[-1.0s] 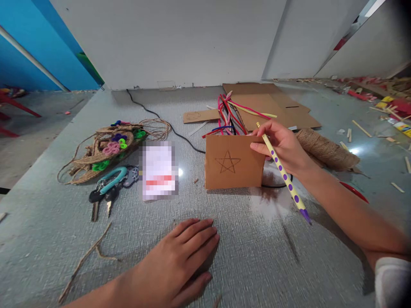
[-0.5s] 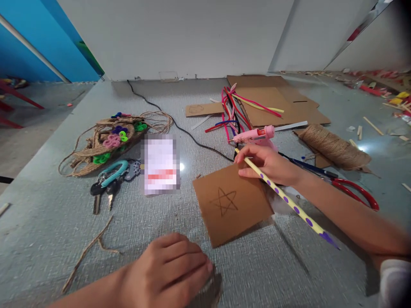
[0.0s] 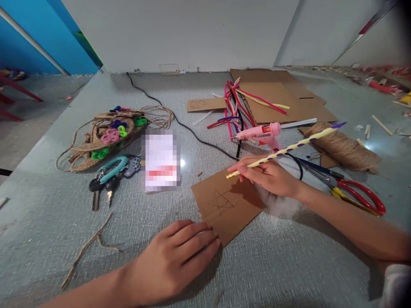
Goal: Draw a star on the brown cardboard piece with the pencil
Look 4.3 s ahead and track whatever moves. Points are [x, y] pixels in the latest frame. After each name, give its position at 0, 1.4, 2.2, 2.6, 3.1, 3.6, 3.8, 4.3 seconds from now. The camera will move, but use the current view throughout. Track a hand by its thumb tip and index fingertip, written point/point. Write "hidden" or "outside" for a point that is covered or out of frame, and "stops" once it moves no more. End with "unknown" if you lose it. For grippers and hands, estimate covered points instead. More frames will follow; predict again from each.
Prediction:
yellow pencil with purple dots: [286, 151] [273, 157] [245, 129] [282, 180] [294, 215] [271, 192] [297, 223] [290, 237]
brown cardboard piece with star drawing: [229, 204] [228, 205] [230, 206] [229, 207] [226, 207] [224, 211] stops
left hand: [206, 255]/[221, 245] [208, 252]/[221, 235] [212, 256]/[223, 235] [210, 251]/[224, 235] [209, 255]/[222, 241] [219, 284]/[229, 260] [218, 282]/[230, 259] [217, 272]/[230, 260]
right hand: [238, 169]/[228, 172] [227, 186]/[235, 189] [246, 160]/[240, 136] [270, 185]/[255, 153] [244, 195]/[246, 195] [231, 187]/[229, 187] [234, 199]/[238, 198] [232, 211]/[240, 216]

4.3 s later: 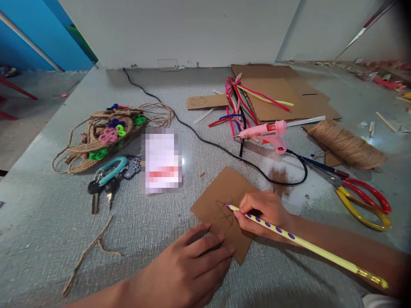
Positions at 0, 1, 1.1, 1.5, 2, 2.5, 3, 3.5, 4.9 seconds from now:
yellow pencil with purple dots: [299, 241] [304, 249] [305, 247] [305, 235] [294, 219] [284, 199] [277, 178] [278, 169] [310, 202]
brown cardboard piece with star drawing: [227, 213] [228, 213] [229, 213] [229, 213] [227, 196] [225, 200] [224, 205] [224, 205] [228, 207]
left hand: [223, 277]/[236, 263] [223, 277]/[237, 264] [223, 277]/[237, 264] [223, 278]/[235, 265] [216, 263]/[219, 234] [222, 278]/[229, 243] [221, 281]/[232, 245] [221, 275]/[234, 245] [218, 278]/[234, 247]
right hand: [238, 213]/[245, 218] [240, 210]/[251, 218] [241, 207]/[251, 215] [245, 199]/[250, 202] [247, 181]/[245, 177] [257, 167]/[250, 155] [264, 211]/[250, 211] [237, 187]/[236, 187] [318, 227]/[282, 205]

